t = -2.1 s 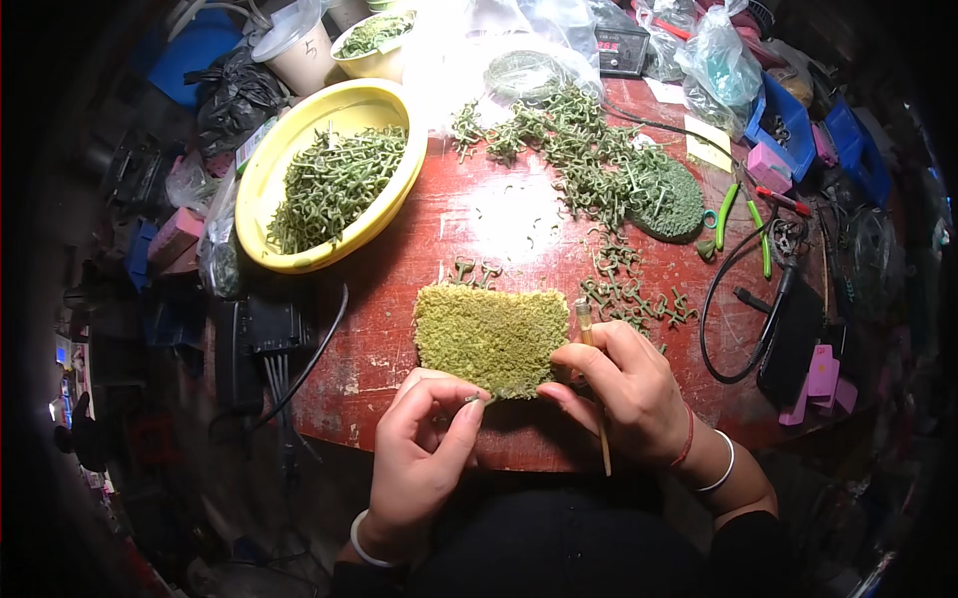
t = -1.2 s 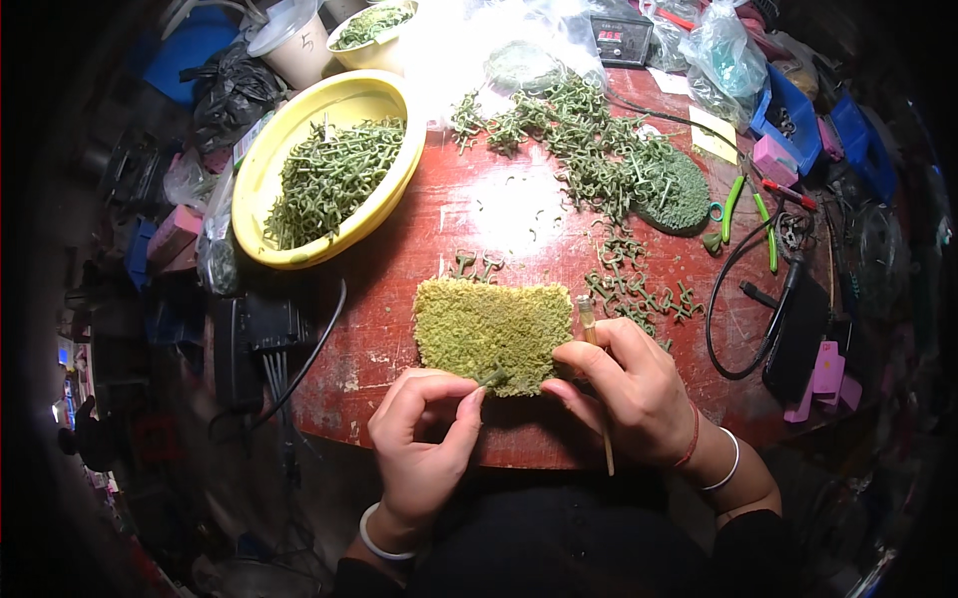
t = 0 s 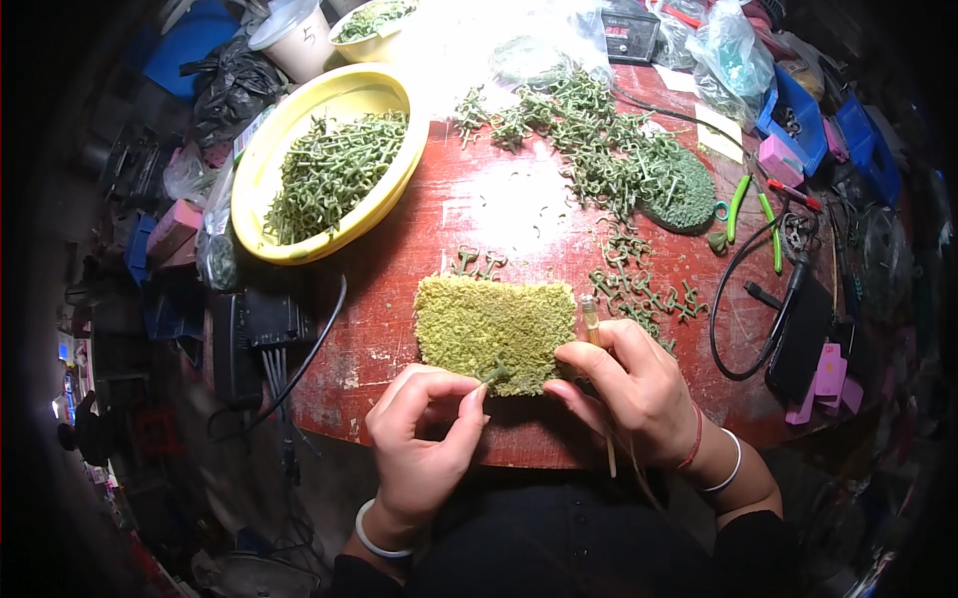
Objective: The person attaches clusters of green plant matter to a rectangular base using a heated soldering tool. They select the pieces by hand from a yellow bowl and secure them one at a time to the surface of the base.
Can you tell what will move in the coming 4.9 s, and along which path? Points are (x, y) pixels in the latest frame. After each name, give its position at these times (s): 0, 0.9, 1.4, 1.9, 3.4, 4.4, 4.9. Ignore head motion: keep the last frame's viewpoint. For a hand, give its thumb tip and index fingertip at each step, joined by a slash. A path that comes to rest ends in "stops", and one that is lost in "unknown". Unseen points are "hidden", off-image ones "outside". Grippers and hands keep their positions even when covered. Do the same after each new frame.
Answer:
wooden-handled craft knife: (600, 381) (601, 383) (601, 383) (604, 385) (624, 401) stops
right hand: (559, 387)/(568, 352) (560, 388)/(570, 353) (561, 389)/(571, 352) (562, 388)/(570, 350) (563, 399)/(549, 374) unknown

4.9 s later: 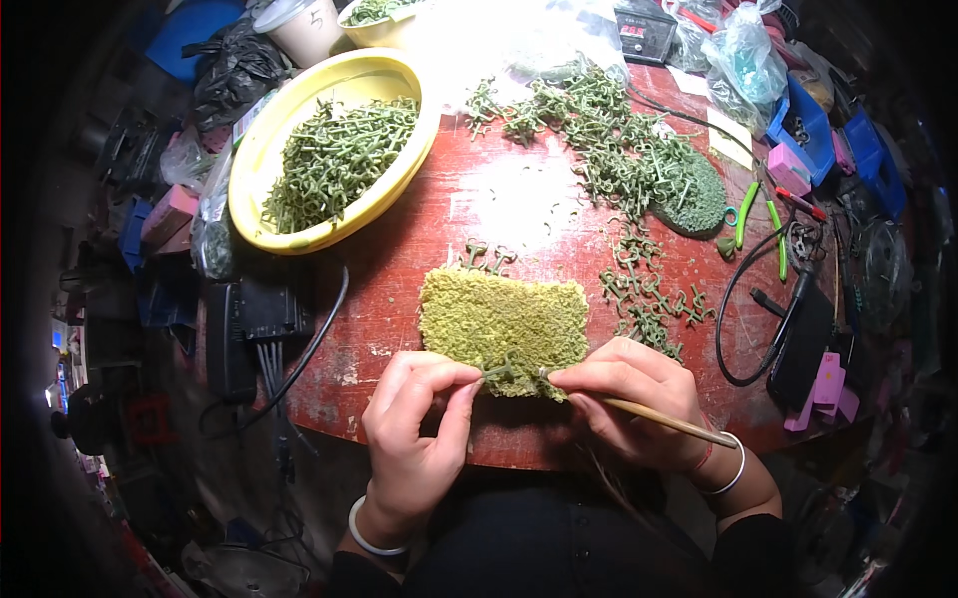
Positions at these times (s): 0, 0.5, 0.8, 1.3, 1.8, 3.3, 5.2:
wooden-handled craft knife: (630, 407) (630, 415) (626, 421) (628, 417) (621, 429) (620, 427) (629, 415)

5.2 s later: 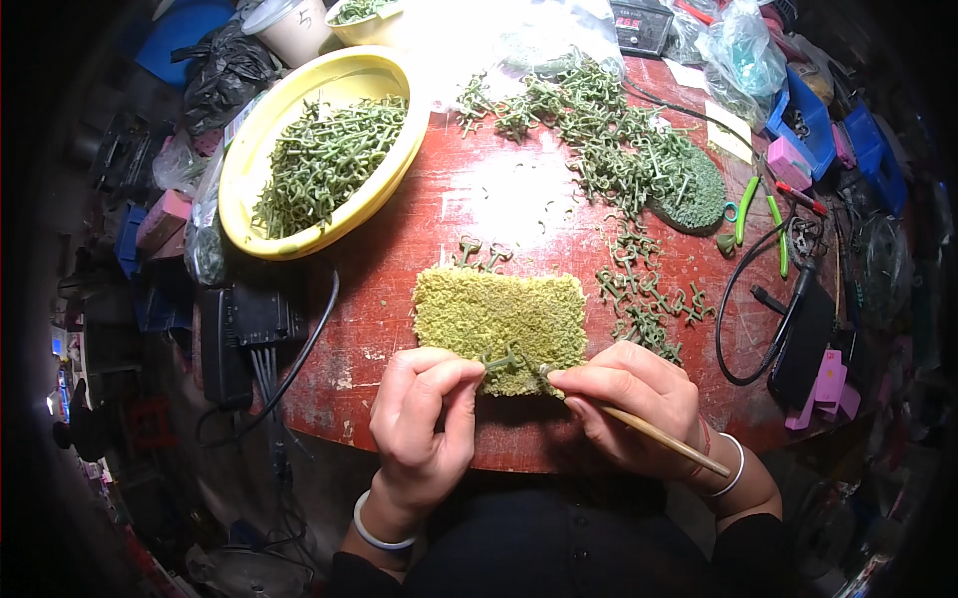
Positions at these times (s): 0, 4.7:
wooden-handled craft knife: (626, 419) (646, 336)
right hand: (572, 394)/(556, 375) (604, 347)/(579, 334)

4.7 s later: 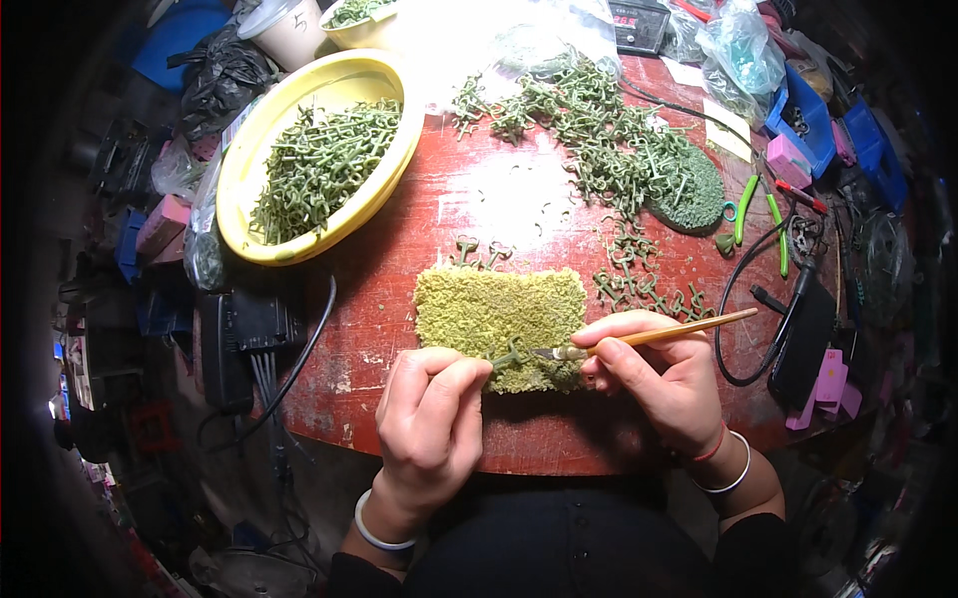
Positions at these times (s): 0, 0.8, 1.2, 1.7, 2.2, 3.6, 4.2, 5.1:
wooden-handled craft knife: (644, 338) (649, 338) (706, 328) (813, 329) (828, 317) (735, 369) (710, 381) (699, 385)
black soldering iron: (807, 277) (807, 277) (807, 277) (807, 277) (818, 283) (670, 323) (638, 355) (626, 366)
right hand: (601, 349)/(577, 337) (605, 349)/(582, 340) (656, 330)/(631, 316) (794, 291)/(810, 300) (811, 277)/(813, 283) (686, 351)/(713, 319) (657, 374)/(684, 341) (646, 385)/(672, 353)

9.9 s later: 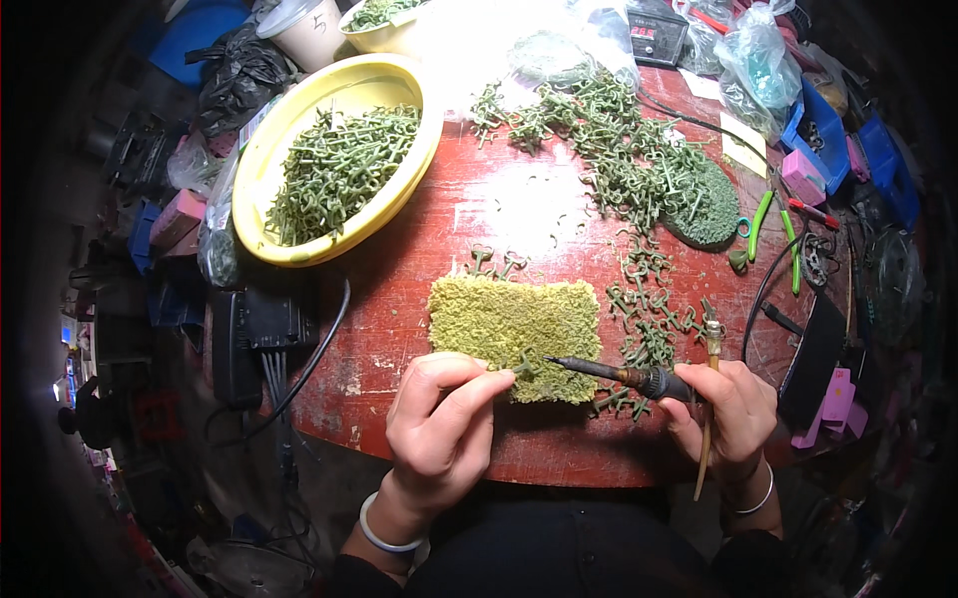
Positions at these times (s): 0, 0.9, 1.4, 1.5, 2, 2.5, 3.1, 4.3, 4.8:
wooden-handled craft knife: (709, 401) (716, 401) hidden hidden hidden (769, 319) (773, 326) (772, 329) (773, 346)
black soldering iron: (642, 380) (651, 376) (686, 201) (638, 131) (800, 227) (784, 243) (779, 252) (770, 263) (770, 275)
left hand: (483, 390)/(504, 372) (483, 389)/(503, 373) (440, 359)/(435, 345) (423, 350)/(410, 337) (425, 328)/(404, 309) (407, 340)/(390, 327) (410, 337)/(397, 326) (409, 331)/(399, 320) (417, 340)/(407, 329)
right hand: (656, 400)/(686, 367) (664, 399)/(694, 365) (751, 265)/(751, 201) (713, 208)/(707, 141) (817, 309)/(832, 269) (783, 290)/(805, 264) (781, 295)/(801, 269) (771, 302)/(792, 274) (772, 318)/(791, 288)

